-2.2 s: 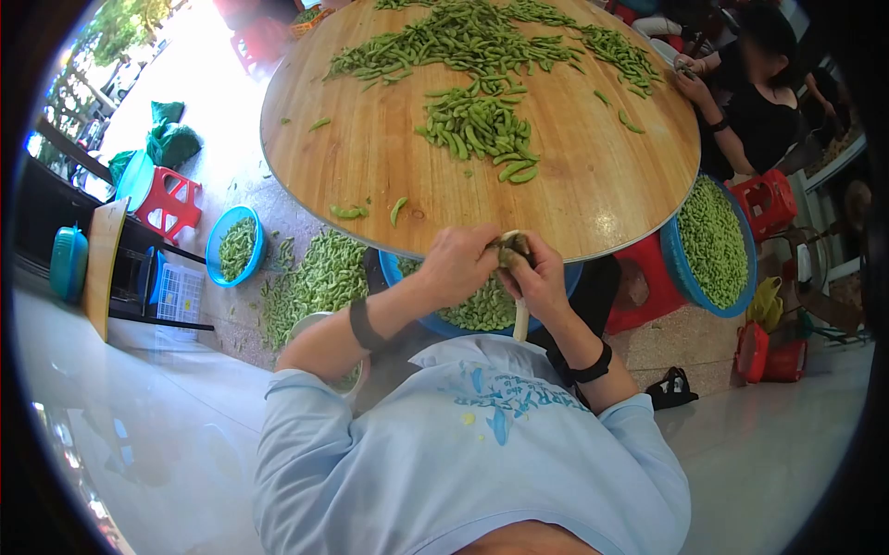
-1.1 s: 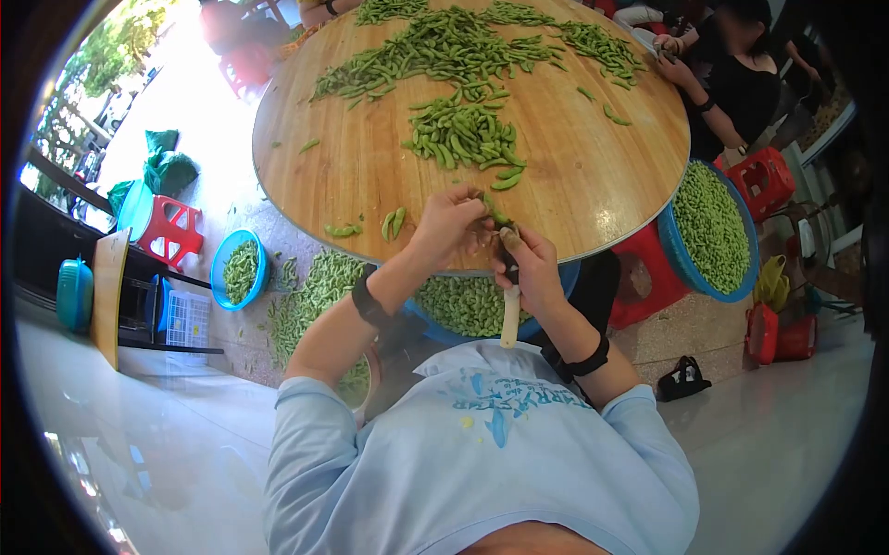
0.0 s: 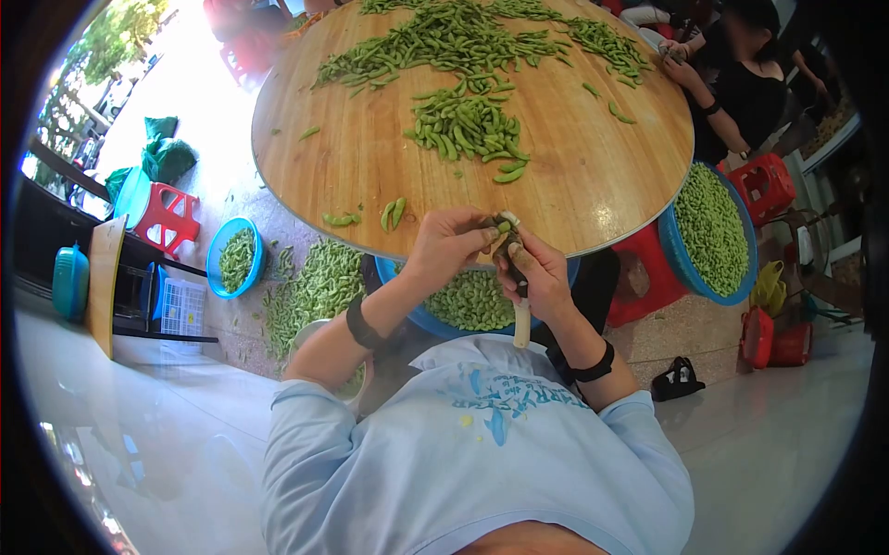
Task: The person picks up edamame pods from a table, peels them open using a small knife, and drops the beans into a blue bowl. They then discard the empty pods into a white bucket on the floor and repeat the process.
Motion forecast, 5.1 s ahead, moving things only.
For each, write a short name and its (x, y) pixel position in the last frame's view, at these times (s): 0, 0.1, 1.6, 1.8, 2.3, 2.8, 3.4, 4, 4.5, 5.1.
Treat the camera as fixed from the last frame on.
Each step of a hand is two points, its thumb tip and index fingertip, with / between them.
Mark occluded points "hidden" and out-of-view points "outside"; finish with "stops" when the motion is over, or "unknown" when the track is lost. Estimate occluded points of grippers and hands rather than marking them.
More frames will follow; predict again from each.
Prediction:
small knife with cream handle: (521, 304) (521, 303) (514, 278) (547, 297) (536, 300) (527, 304) (527, 313) (524, 303) (512, 262) (513, 260)
green edamame pod: (499, 236) (500, 236) hidden (434, 186) stops
green edamame pod: (511, 166) (511, 166) (511, 166) (513, 179) (516, 216) (509, 221) (509, 230) (510, 235) (496, 248) (487, 239)
left hand: (490, 233)/(497, 231) (489, 234)/(495, 231) (461, 186)/(456, 173) (509, 178)/(502, 170) (508, 226)/(510, 221) (497, 232)/(495, 225) (496, 237)/(494, 218) (489, 249)/(492, 242) (485, 258)/(486, 253) (473, 254)/(473, 233)
right hand: (515, 248)/(499, 223) (513, 249)/(498, 221) (504, 280)/(506, 268) (526, 252)/(520, 251) (533, 234)/(517, 228) (522, 240)/(503, 223) (522, 241)/(508, 238) (511, 250)/(511, 226) (502, 256)/(507, 234) (500, 263)/(502, 244)

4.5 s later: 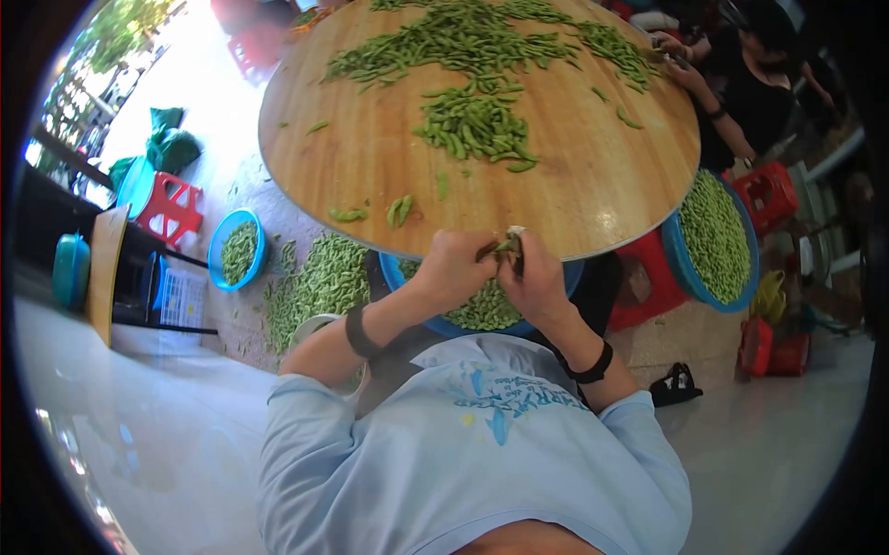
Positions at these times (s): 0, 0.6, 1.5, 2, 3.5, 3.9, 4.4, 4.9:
small knife with cream handle: (518, 262) (520, 260) (499, 275) (545, 276) (529, 303) (534, 312) (531, 311) (529, 244)
empty edamame husks: (400, 210) (400, 210) (396, 206) (299, 197) stops
left hand: (491, 258)/(493, 253) (480, 253)/(480, 232) (470, 201)/(480, 181) (413, 157)/(415, 150) (491, 233)/(490, 225) (493, 237)/(491, 220) (491, 223)/(497, 229) (491, 245)/(496, 245)
right hand: (508, 256)/(514, 234) (506, 263)/(509, 244) (481, 280)/(491, 270) (550, 217)/(539, 219) (520, 241)/(501, 223) (525, 240)/(510, 234) (525, 239)/(508, 227) (516, 242)/(522, 215)

